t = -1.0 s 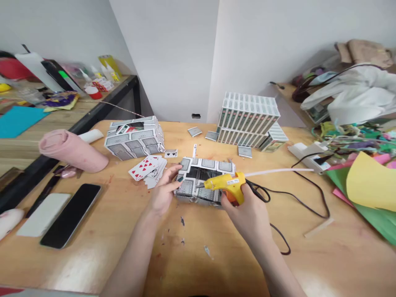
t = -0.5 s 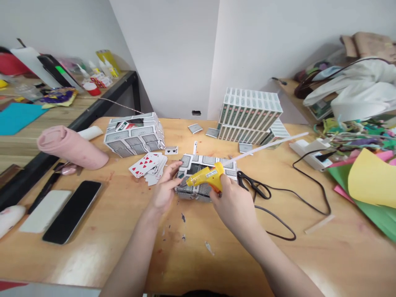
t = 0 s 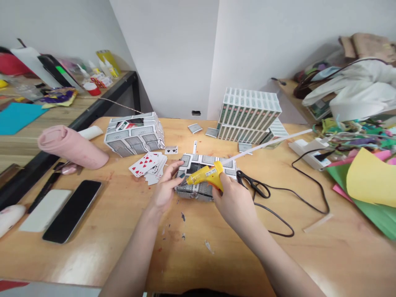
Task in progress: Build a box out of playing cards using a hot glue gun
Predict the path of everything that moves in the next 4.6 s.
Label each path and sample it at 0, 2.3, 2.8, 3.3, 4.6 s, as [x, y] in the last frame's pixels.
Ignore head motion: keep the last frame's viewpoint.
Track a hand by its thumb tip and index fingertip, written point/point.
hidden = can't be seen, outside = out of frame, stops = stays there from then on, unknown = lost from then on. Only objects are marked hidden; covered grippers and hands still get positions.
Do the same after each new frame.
playing-card box with dark slot: [205, 177] [217, 177] stops
yellow hot glue gun with glue stick: [209, 175] [252, 139] [253, 135] [250, 138] [247, 142]
left hand: [186, 177]/[184, 164] [256, 188]/[282, 193] [228, 162]/[236, 156] [219, 152]/[223, 147] [209, 152]/[219, 156]
right hand: [218, 187]/[219, 186] [239, 149]/[243, 146] [239, 150]/[241, 142] [242, 149]/[235, 143] [236, 156]/[234, 148]

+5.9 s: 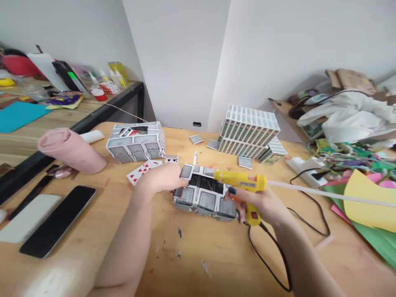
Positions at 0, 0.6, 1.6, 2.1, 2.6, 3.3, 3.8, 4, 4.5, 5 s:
yellow hot glue gun with glue stick: [246, 183] [213, 191] [211, 201] [213, 203] [251, 202] [253, 203] [222, 205] [219, 202] [221, 192] [225, 189]
right hand: [232, 190]/[230, 199] [203, 200]/[207, 207] [199, 208]/[201, 214] [202, 211]/[205, 215] [237, 205]/[236, 217] [236, 205]/[236, 213] [208, 216]/[206, 210] [206, 214]/[204, 208] [211, 205]/[208, 203] [213, 200]/[213, 199]

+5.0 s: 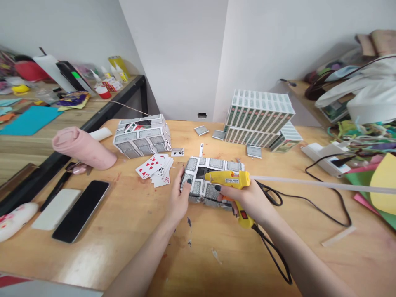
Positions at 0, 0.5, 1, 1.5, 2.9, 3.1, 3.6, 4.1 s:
yellow hot glue gun with glue stick: [232, 180] [264, 177] [295, 172] [288, 170] [283, 174] stops
left hand: [188, 181]/[184, 167] [187, 182]/[184, 167] [186, 187]/[192, 174] [187, 193]/[191, 182] [183, 185]/[180, 168] [186, 184]/[180, 164] [186, 184]/[185, 166] [184, 184]/[181, 166]
right hand: [220, 191]/[219, 191] [250, 181]/[246, 186] [292, 184]/[296, 177] [289, 183]/[286, 174] [269, 190]/[264, 187] [260, 191]/[253, 186] [232, 193]/[247, 169] [252, 186]/[253, 166]

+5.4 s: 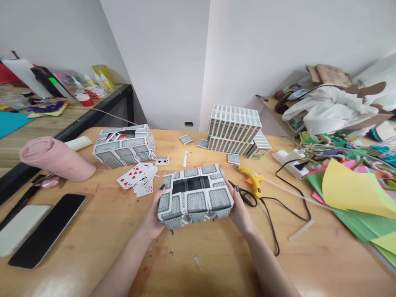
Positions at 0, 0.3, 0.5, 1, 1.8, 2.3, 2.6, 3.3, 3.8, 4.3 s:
playing-card box with dark slot: [195, 196] [180, 184] [172, 181] [200, 152] [199, 141] [190, 134] [175, 131] [202, 156] [195, 154] [200, 158]
left hand: [169, 189]/[175, 189] [154, 183]/[163, 178] [146, 181]/[159, 174] [157, 142]/[176, 142] [189, 142]/[171, 122] [192, 142]/[152, 114] [181, 142]/[136, 111] [193, 183]/[178, 126] [173, 133]/[162, 122] [178, 136]/[178, 131]
right hand: [233, 188]/[222, 177] [229, 190]/[221, 188] [227, 191]/[231, 179] [235, 147]/[227, 135] [230, 141]/[225, 139] [215, 152]/[213, 150] [239, 146]/[231, 144] [229, 144]/[220, 145] [222, 147]/[229, 133] [224, 145]/[227, 134]

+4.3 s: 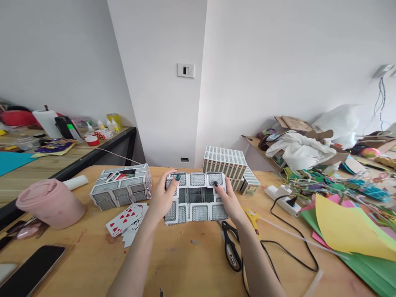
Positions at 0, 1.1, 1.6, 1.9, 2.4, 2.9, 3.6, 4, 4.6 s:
playing-card box with dark slot: [196, 197] [173, 166] [139, 164] [153, 172] [160, 173] [168, 178] [170, 180] [178, 182] [184, 179]
narrow playing-card strip: hidden [180, 197] [180, 197] [181, 198] [180, 216] [184, 245] stops
left hand: [177, 177]/[177, 172] [155, 173]/[146, 167] [133, 172]/[105, 169] [140, 174]/[118, 165] [147, 175]/[127, 168] [158, 178]/[142, 171] [159, 179]/[145, 169] [164, 178]/[154, 169] [152, 180]/[159, 178]
right hand: [217, 184]/[220, 173] [232, 177]/[222, 179] [205, 195]/[202, 194] [180, 208]/[180, 192] [182, 222]/[178, 213] [200, 240]/[195, 227] [205, 226]/[202, 229] [183, 197]/[183, 187] [192, 196]/[192, 184]

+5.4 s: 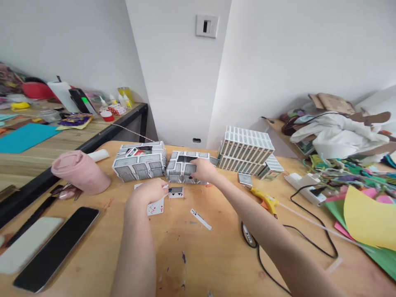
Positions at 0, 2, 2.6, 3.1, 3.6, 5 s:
loose pile of playing cards: [152, 200] [162, 192] [162, 192] [162, 192] [162, 192] [164, 203]
small folded gray card piece: hidden hidden hidden [211, 169] [211, 206] [216, 194]
left hand: [166, 190]/[169, 190] [188, 183]/[191, 173] [187, 185]/[191, 172] [188, 181]/[191, 169] [160, 168]/[162, 163] [181, 204]/[186, 190]
right hand: [192, 176]/[190, 168] [206, 157]/[202, 161] [207, 171]/[207, 166] [213, 173]/[214, 171] [214, 214]/[210, 199] [216, 220]/[211, 206]

